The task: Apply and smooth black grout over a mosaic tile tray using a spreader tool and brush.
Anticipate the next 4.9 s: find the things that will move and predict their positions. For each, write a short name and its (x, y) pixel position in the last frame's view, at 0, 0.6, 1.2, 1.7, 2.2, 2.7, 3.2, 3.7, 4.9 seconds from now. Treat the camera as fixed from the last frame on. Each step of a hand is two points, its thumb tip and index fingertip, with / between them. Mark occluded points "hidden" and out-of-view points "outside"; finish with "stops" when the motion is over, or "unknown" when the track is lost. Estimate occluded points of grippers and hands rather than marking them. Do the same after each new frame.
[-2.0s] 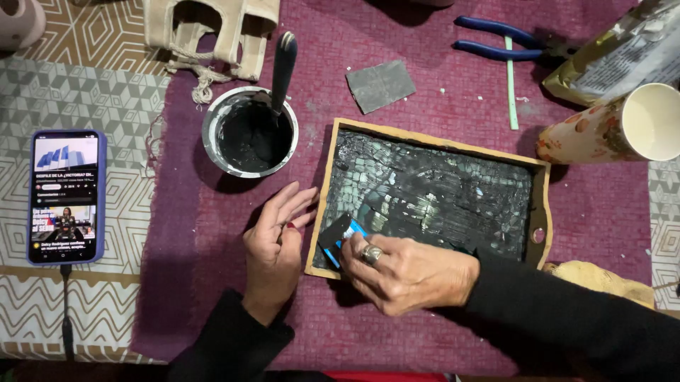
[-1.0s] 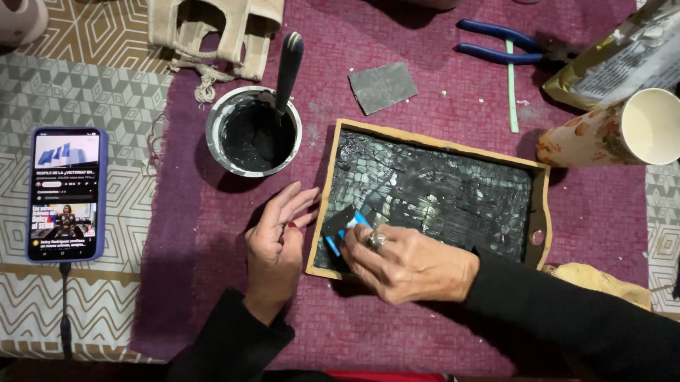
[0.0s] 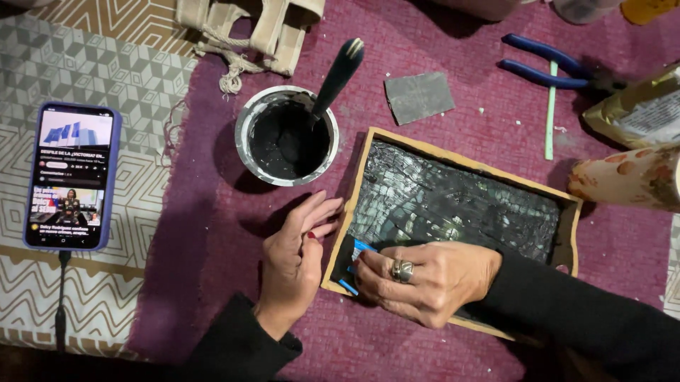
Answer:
blue plastic spreader card: (353, 266) (354, 262) (357, 259) (401, 201) (386, 195) (385, 183) (381, 191) (387, 179) (387, 160)
right hand: (372, 287)/(364, 280) (376, 290)/(370, 275) (382, 282)/(372, 272) (432, 216)/(425, 217) (415, 217)/(413, 213) (418, 204)/(416, 201) (412, 206)/(417, 209) (417, 196)/(422, 197) (415, 184)/(412, 178)

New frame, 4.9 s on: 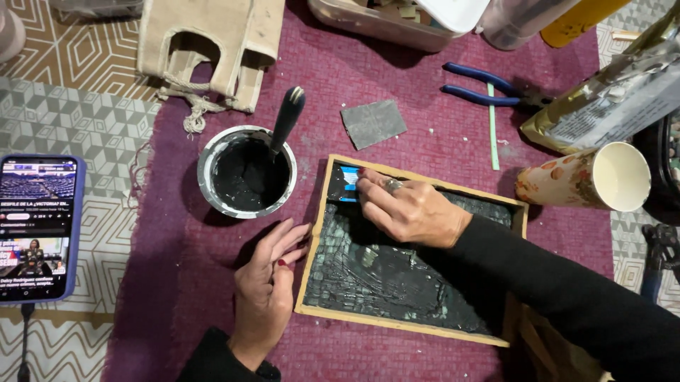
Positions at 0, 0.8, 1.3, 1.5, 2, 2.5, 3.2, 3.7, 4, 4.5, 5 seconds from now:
blue plastic spreader card: (345, 184) (345, 184) (350, 195) (349, 187) (351, 193) (364, 201) (377, 208) (364, 200) (400, 216) (407, 220) (378, 206)
right hand: (373, 203)/(370, 197) (373, 207)/(368, 200) (376, 210)/(374, 208) (375, 203)/(373, 200) (380, 210)/(379, 211) (392, 228)/(390, 216) (407, 234)/(391, 222) (385, 229)/(370, 212) (422, 249)/(404, 230) (433, 251)/(419, 234) (395, 236)/(382, 221)

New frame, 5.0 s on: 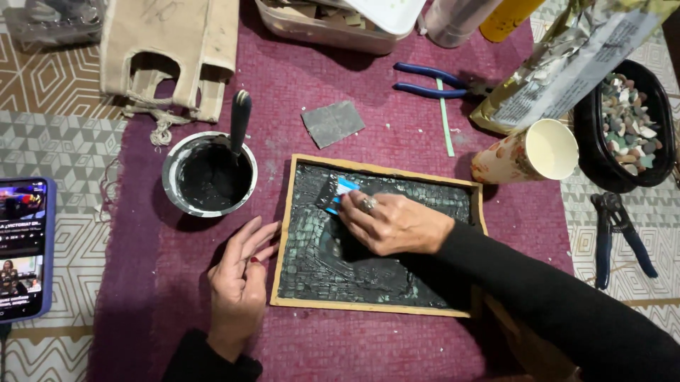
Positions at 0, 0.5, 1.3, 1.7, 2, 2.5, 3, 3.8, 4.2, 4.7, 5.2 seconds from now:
blue plastic spreader card: (339, 195) (375, 232) (390, 222) (388, 197) (382, 198) (384, 219) (386, 204) (379, 207) (390, 231) (399, 198) (402, 249)
right hand: (357, 221)/(344, 209) (400, 260)/(381, 244) (410, 243)/(397, 230) (407, 220)/(394, 196) (401, 214)/(392, 193) (401, 240)/(390, 217) (411, 213)/(399, 195) (400, 223)/(388, 208) (410, 251)/(397, 229) (420, 215)/(408, 194) (422, 270)/(411, 243)

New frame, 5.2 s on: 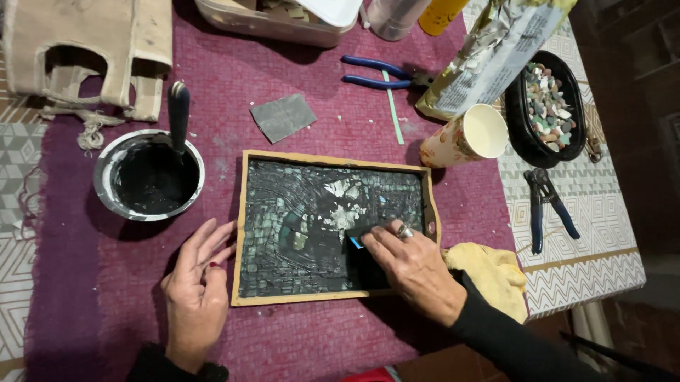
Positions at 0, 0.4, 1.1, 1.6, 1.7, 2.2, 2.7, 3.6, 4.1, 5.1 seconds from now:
blue plastic spreader card: (358, 240) (358, 195) (357, 243) (319, 193) (318, 195) (320, 218) (327, 189) (329, 224) (315, 198) (311, 199)
right hand: (378, 258)/(366, 233) (382, 200)/(369, 185) (378, 261)/(366, 236) (341, 205)/(328, 190) (338, 208)/(327, 194) (337, 233)/(327, 217) (351, 196)/(334, 181) (352, 234)/(335, 215) (336, 217)/(321, 199) (332, 218)/(316, 203)

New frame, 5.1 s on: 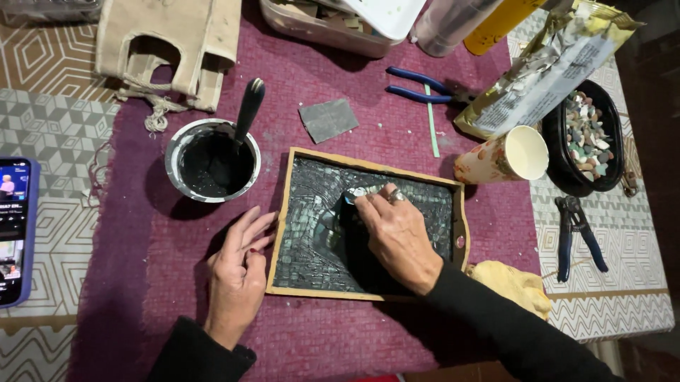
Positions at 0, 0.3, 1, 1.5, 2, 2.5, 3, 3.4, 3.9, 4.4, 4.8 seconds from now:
blue plastic spreader card: (352, 196) (332, 227) (346, 264) (366, 273) (368, 252) (367, 248) (349, 226) (360, 253) (375, 236) (270, 156) (249, 164)
left hand: (257, 258)/(257, 209) (257, 256)/(258, 208) (257, 256)/(259, 206) (256, 256)/(258, 206) (256, 254)/(255, 207) (254, 256)/(254, 206) (254, 253)/(254, 206) (252, 257)/(254, 206) (250, 265)/(248, 219) (266, 233)/(264, 208) (253, 211)/(248, 192)
right hand: (370, 218)/(357, 201) (344, 243)/(337, 227) (368, 277)/(350, 254) (391, 283)/(372, 262) (393, 261)/(375, 242) (393, 263)/(373, 241) (366, 242)/(352, 225) (384, 268)/(364, 245) (398, 252)/(378, 235) (283, 179)/(278, 167) (264, 189)/(260, 196)

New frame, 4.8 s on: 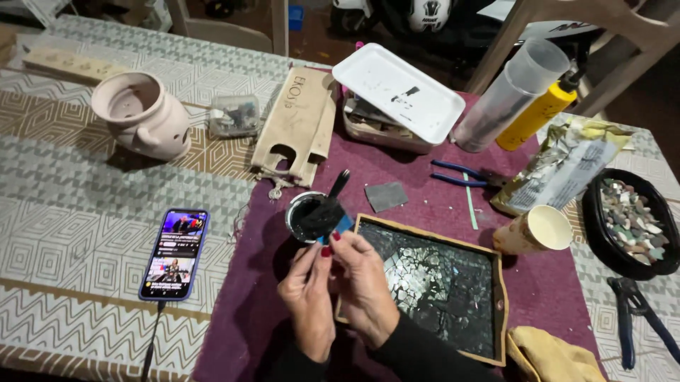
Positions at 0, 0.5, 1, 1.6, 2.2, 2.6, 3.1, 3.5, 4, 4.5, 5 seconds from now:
blue plastic spreader card: (327, 223) (268, 213) (286, 210) (300, 208) (306, 202) (303, 204) (306, 205) (309, 207) (307, 208) (307, 210) (303, 204)
dark-handled metal utensil: (338, 187) (338, 187) (338, 205) (368, 211) (362, 212) (354, 218) (351, 224) (346, 225) (343, 226) (340, 233) (352, 232)
left hand: (327, 256)/(324, 243) (256, 239)/(254, 229) (270, 210)/(273, 207) (292, 201)/(295, 200) (295, 200)/(300, 200) (294, 203)/(299, 201) (295, 206)/(299, 204) (297, 206)/(301, 204) (294, 204)/(297, 204) (291, 201)/(297, 197) (289, 195)/(294, 193)
right hand: (336, 238)/(333, 243) (345, 196)/(367, 159) (342, 210)/(333, 201) (386, 218)/(380, 210) (362, 221)/(358, 212) (355, 228)/(353, 219) (346, 230)/(346, 222) (342, 230)/(340, 224) (338, 233)/(336, 225) (334, 237)/(331, 231) (353, 239)/(349, 232)

